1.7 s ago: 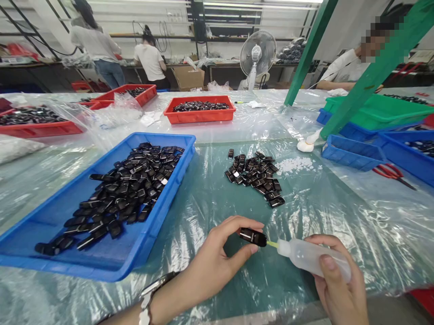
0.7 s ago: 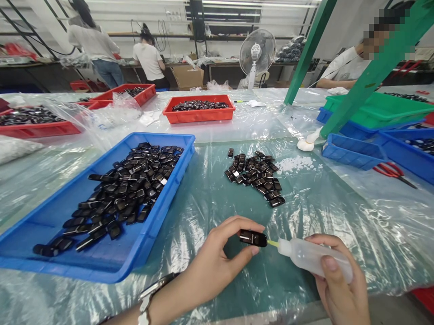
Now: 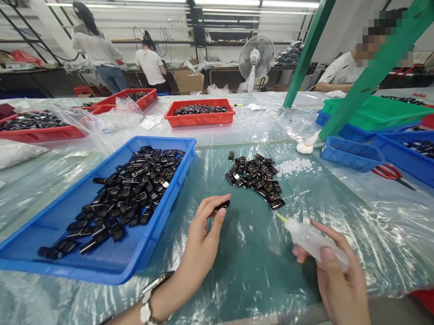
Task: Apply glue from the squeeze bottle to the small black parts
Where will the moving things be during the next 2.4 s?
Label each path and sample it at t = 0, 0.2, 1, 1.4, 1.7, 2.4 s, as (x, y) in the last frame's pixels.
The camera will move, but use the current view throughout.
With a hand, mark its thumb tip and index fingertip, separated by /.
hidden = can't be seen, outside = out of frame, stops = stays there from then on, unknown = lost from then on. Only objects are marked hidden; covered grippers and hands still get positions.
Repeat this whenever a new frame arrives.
translucent glue squeeze bottle: (315, 242) (313, 216) (316, 210) stops
small black plastic part: (222, 206) (224, 209) (232, 221) (235, 223) (246, 231) (252, 238)
left hand: (225, 208)/(232, 200) (226, 209)/(233, 201) (237, 223)/(243, 215) (240, 226)/(249, 219) (248, 236)/(260, 230) (247, 241)/(266, 228)
right hand: (321, 244)/(310, 227) (301, 223)/(302, 205) (252, 227)/(246, 236) (264, 229)/(261, 235) (267, 225)/(260, 235) (264, 228)/(257, 227)

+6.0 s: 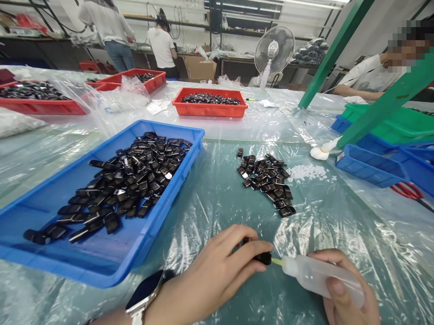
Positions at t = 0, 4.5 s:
small black plastic part: (260, 255) (246, 233)
left hand: (262, 262)/(274, 249) (244, 238)/(258, 224)

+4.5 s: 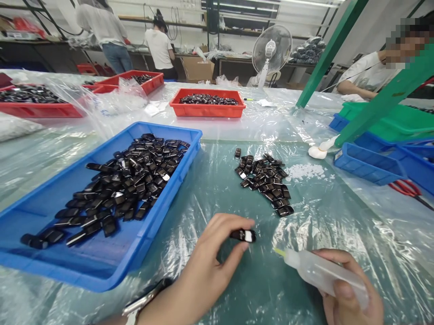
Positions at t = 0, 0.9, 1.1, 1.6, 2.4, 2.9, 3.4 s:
translucent glue squeeze bottle: (324, 274) (325, 218) (325, 218) (325, 218) (325, 218) (325, 218) (313, 210)
small black plastic part: (243, 235) (232, 223) (230, 219) (237, 225) (254, 252) (265, 283) hidden
left hand: (241, 239)/(255, 226) (233, 226)/(240, 208) (229, 223)/(239, 212) (234, 232)/(246, 222) (247, 255)/(270, 250) (247, 291)/(292, 289) (214, 209)/(222, 193)
right hand: (333, 270)/(318, 260) (293, 240)/(288, 222) (239, 240)/(222, 236) (245, 227)/(241, 231) (264, 248)/(263, 251) (273, 287)/(258, 252) (311, 217)/(320, 198)

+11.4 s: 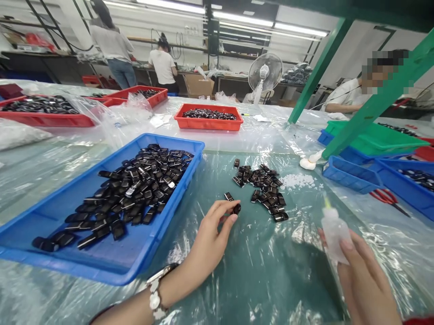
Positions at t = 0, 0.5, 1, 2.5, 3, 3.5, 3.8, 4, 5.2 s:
translucent glue squeeze bottle: (336, 235) (316, 217) (316, 217) (316, 217) (317, 217) (312, 244) (307, 267) (307, 269) (318, 277)
small black plastic part: (234, 209) (236, 214) (246, 224) hidden hidden hidden hidden hidden hidden
small black plastic part: (229, 197) (229, 197) (229, 197) (229, 197) (227, 208) (236, 230) (250, 231) (253, 234) (265, 255)
left hand: (235, 214)/(243, 204) (235, 217)/(244, 210) (243, 228)/(254, 220) (191, 225)/(217, 187) (226, 209)/(228, 210) (246, 226)/(239, 241) (250, 234)/(259, 235) (252, 238)/(262, 235) (264, 260)/(274, 250)
right hand: (337, 236)/(330, 227) (298, 237)/(296, 232) (258, 230)/(257, 234) (326, 252)/(322, 233) (312, 221)/(316, 214) unknown

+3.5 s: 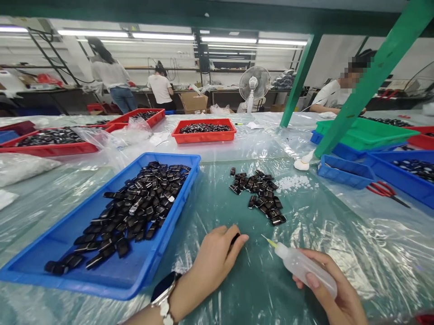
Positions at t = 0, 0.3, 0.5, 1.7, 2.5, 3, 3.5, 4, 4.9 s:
translucent glue squeeze bottle: (308, 245) (303, 269) (303, 270) (314, 278) stops
small black plastic part: (235, 238) (248, 238) (251, 241) (263, 260) (262, 260) (262, 259) (262, 257) (261, 251) (262, 253)
left hand: (244, 233)/(239, 249) (246, 241)/(256, 241) (249, 244)/(260, 241) (262, 265)/(272, 254) (262, 265)/(271, 254) (262, 264)/(270, 253) (263, 265)/(272, 251) (258, 256)/(271, 245) (257, 256)/(270, 248)

